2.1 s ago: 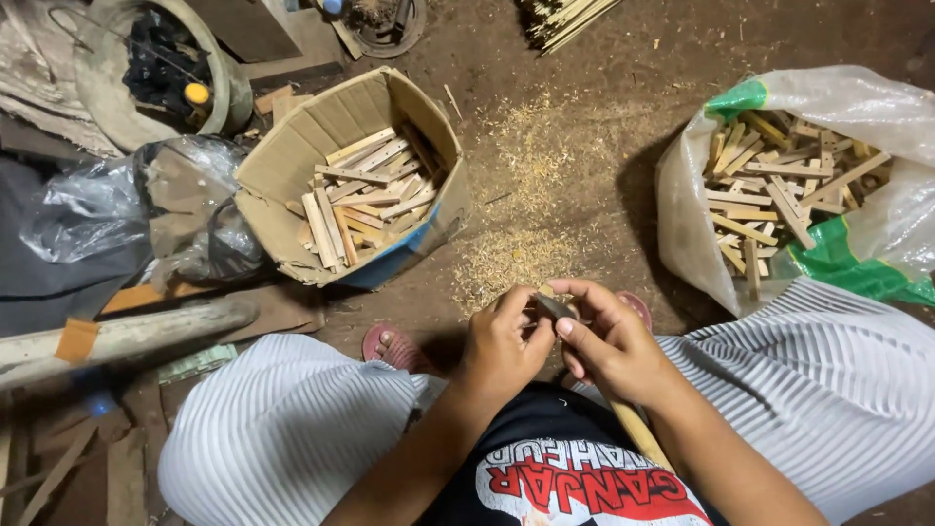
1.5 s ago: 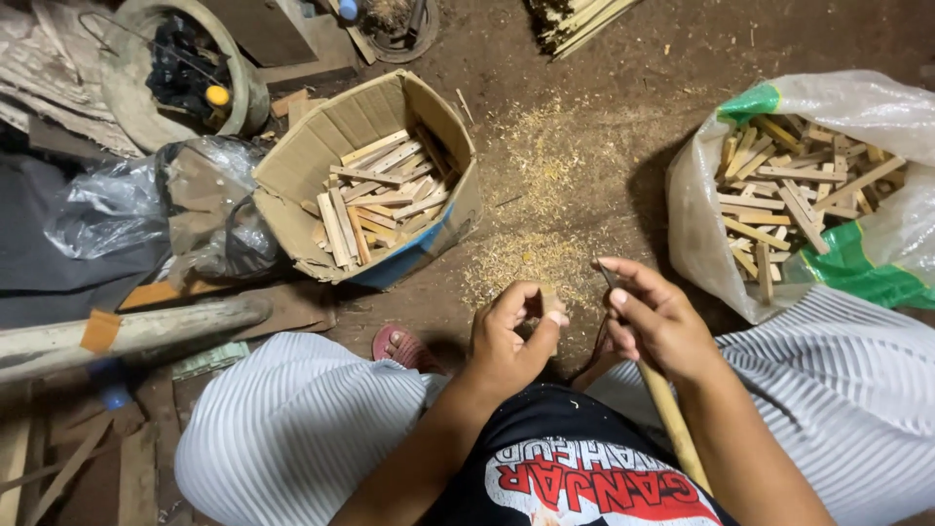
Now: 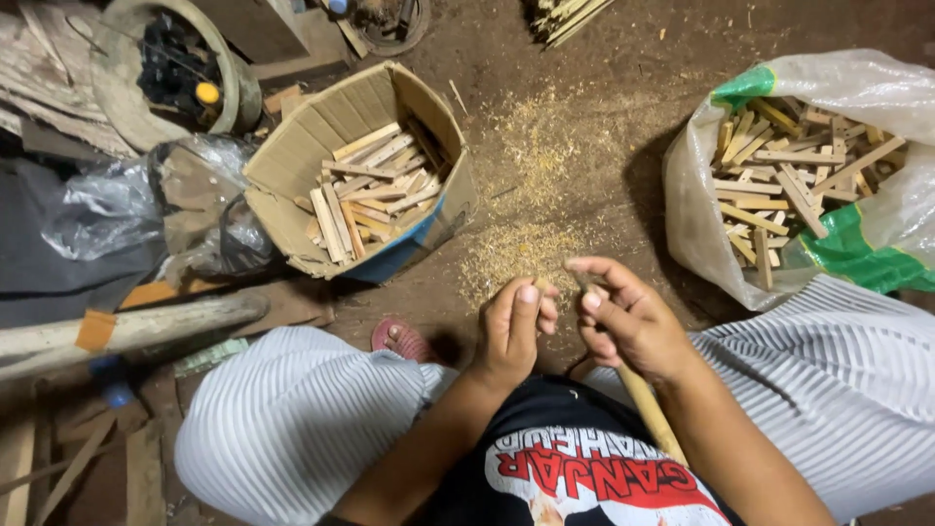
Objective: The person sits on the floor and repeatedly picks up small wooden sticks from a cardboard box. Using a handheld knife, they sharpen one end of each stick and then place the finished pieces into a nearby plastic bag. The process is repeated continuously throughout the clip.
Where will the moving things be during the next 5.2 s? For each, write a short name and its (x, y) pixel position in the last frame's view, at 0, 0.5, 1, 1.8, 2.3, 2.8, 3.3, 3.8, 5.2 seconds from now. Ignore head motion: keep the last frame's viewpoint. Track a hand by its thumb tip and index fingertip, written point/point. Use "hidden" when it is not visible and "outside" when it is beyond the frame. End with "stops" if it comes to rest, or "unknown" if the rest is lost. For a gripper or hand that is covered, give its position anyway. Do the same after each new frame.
left hand: (522, 289)/(554, 295) (527, 293)/(551, 309) (520, 288)/(541, 316) (488, 276)/(535, 307) (526, 290)/(556, 283) (561, 314)/(561, 282) (551, 305)/(546, 282) (549, 286)/(550, 273) (522, 289)/(553, 298)
right hand: (587, 301)/(572, 266) (567, 313)/(548, 281) (571, 322)/(557, 278) (601, 292)/(583, 262) (599, 293)/(598, 262) (592, 298)/(584, 268) (569, 309)/(557, 282) (575, 309)/(565, 270) (590, 302)/(575, 267)

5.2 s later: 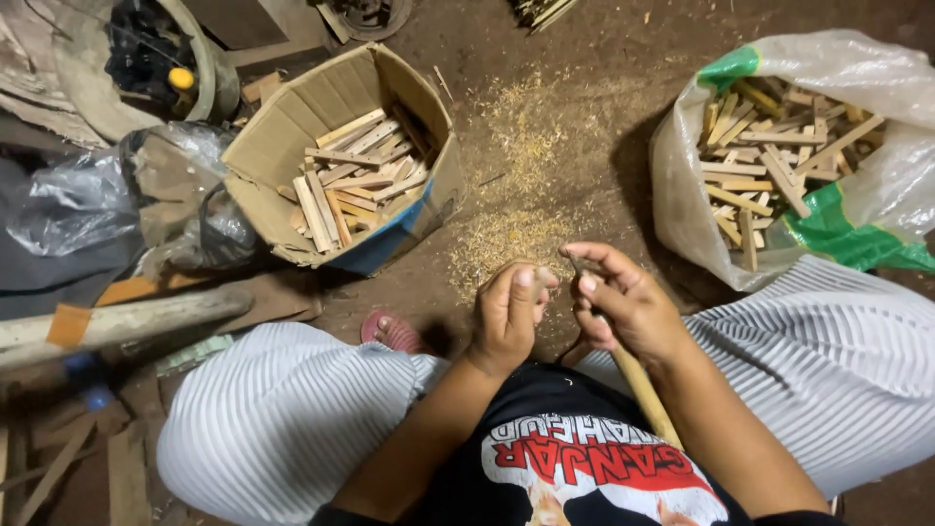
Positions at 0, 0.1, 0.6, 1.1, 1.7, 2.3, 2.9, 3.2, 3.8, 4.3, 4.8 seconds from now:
left hand: (520, 272)/(551, 281) (524, 269)/(548, 281) (529, 273)/(556, 295) (466, 160)/(460, 120) (397, 179)/(394, 181) (504, 299)/(494, 278) (506, 294)/(498, 287) (503, 290)/(512, 280) (511, 284)/(515, 296) (505, 289)/(512, 296) (502, 282)/(517, 289)
right hand: (587, 286)/(572, 252) (577, 297)/(563, 252) (615, 268)/(601, 238) (834, 213)/(887, 159) (610, 278)/(614, 218) (538, 298)/(521, 256) (538, 296)/(517, 267) (566, 283)/(545, 247) (541, 302)/(522, 273) (542, 298)/(522, 272) (536, 307)/(518, 270)

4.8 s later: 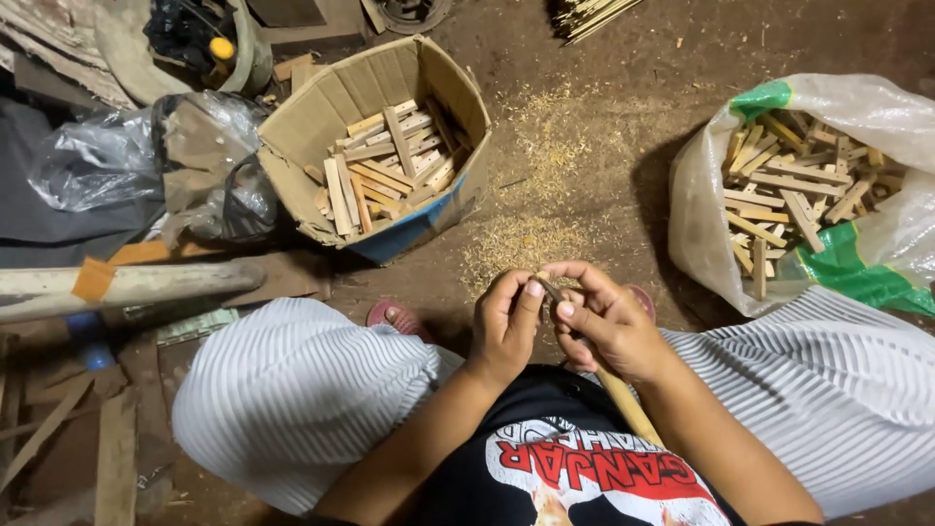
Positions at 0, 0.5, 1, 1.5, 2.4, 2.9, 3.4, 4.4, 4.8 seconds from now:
small wooden stick: (539, 281) (545, 278) (534, 288) (545, 297) (540, 295) (538, 320) (529, 300) (552, 290) (539, 288)
left hand: (531, 284)/(543, 292) (538, 283)/(557, 287) (538, 288)/(542, 296) (548, 300)/(539, 302) (536, 298)/(549, 287) (525, 305)/(548, 328) (492, 278)/(530, 296) (563, 301)/(549, 284) (540, 297)/(538, 287)
right hand: (562, 311)/(545, 273) (561, 316)/(546, 266) (565, 308)/(552, 276) (593, 291)/(578, 258) (590, 297)/(574, 263) (595, 281)/(585, 254) (566, 299)/(561, 289) (581, 303)/(569, 263) (563, 315)/(551, 278)

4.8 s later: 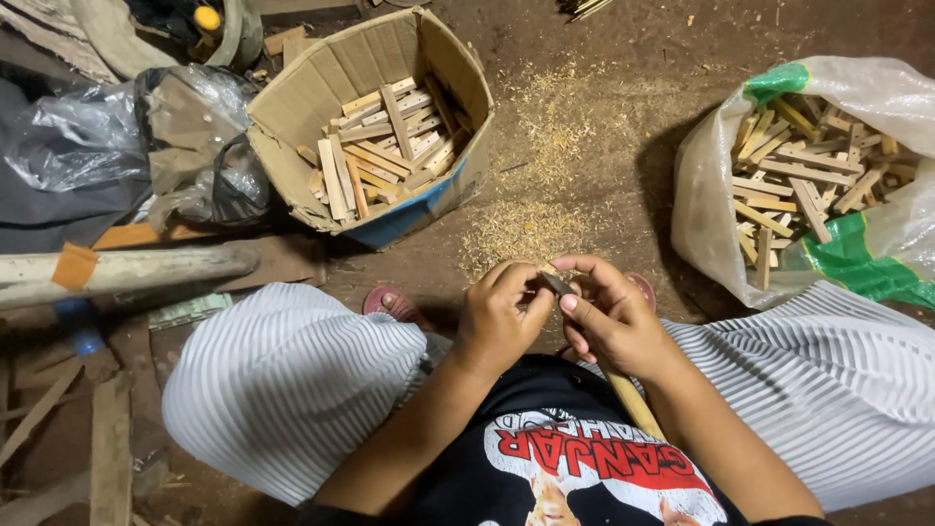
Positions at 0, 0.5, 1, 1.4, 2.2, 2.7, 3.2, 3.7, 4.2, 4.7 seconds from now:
small wooden stick: (541, 276) (549, 266) (545, 270) (543, 270) (549, 274) (553, 287) (590, 286) (826, 215) stops
left hand: (541, 285)/(539, 275) (552, 273)/(560, 260) (548, 277)/(551, 281) (536, 277)/(551, 276) (539, 277)/(555, 281) (539, 283)/(561, 299) (584, 268)/(591, 279) (393, 116)/(393, 122) (428, 156)/(424, 143) (416, 141)/(417, 139)
right hand: (564, 304)/(553, 265) (582, 302)/(569, 257) (576, 302)/(562, 269) (610, 280)/(601, 239) (572, 307)/(560, 268) (576, 298)/(563, 268) (635, 271)/(637, 257) (916, 248)/(928, 205) (826, 249)/(804, 205) (765, 261)/(738, 211)

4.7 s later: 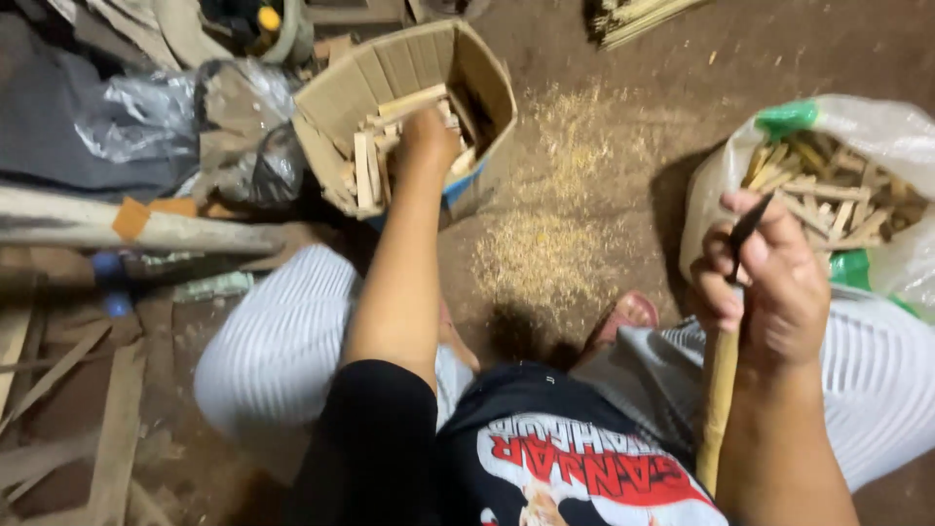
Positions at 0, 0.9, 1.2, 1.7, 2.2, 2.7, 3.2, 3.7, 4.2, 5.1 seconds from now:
small wooden stick: hidden (506, 182) (534, 246) (521, 255) (534, 251) (551, 265) (552, 266) (550, 272) (548, 262) (539, 272)
left hand: (444, 139)/(445, 137) (510, 168)/(502, 136) (538, 259)/(534, 234) (532, 261)/(529, 242) (530, 253)/(536, 246) (552, 266)/(552, 269) (543, 264)/(552, 265) (545, 269)/(558, 274) (544, 259)/(559, 264) (535, 272)/(547, 285)
right hand: (752, 247)/(732, 203) (704, 247)/(700, 201) (561, 280)/(554, 240) (549, 270)/(539, 241) (555, 277)/(545, 241) (584, 267)/(574, 240) (572, 294)/(560, 255) (607, 272)/(597, 241) (569, 295)/(556, 258) (565, 298)/(550, 263)

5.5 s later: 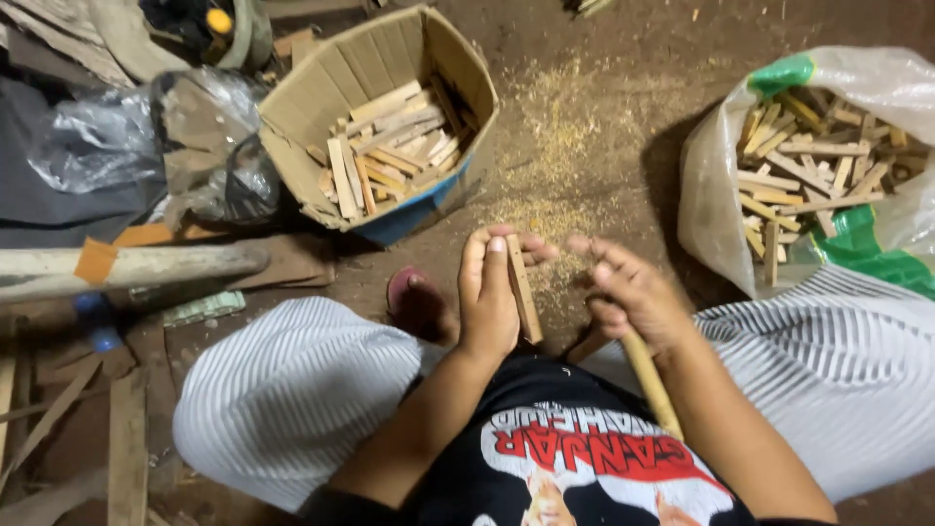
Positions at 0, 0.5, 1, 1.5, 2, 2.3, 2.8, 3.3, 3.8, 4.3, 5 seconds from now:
small wooden stick: (523, 288) (550, 308) (547, 266) (543, 268) (547, 260) (552, 268) (547, 271) (540, 265) (549, 267) (544, 270) (554, 276)
left hand: (496, 242)/(508, 232) (517, 258)/(532, 251) (553, 282)/(551, 252) (544, 279)/(539, 267) (549, 267)/(553, 245) (551, 279)/(543, 267) (549, 276)/(547, 270) (538, 266)/(550, 259) (549, 275)/(551, 276) (530, 270)/(551, 268) (543, 271)/(558, 301)
right hand: (595, 267)/(575, 239) (580, 286)/(579, 256) (580, 286)/(570, 251) (566, 294)/(555, 264) (578, 291)/(566, 249) (567, 297)/(557, 259) (589, 288)/(573, 251) (578, 288)/(563, 247) (570, 296)/(555, 259) (583, 279)/(569, 242) (577, 298)/(563, 260)

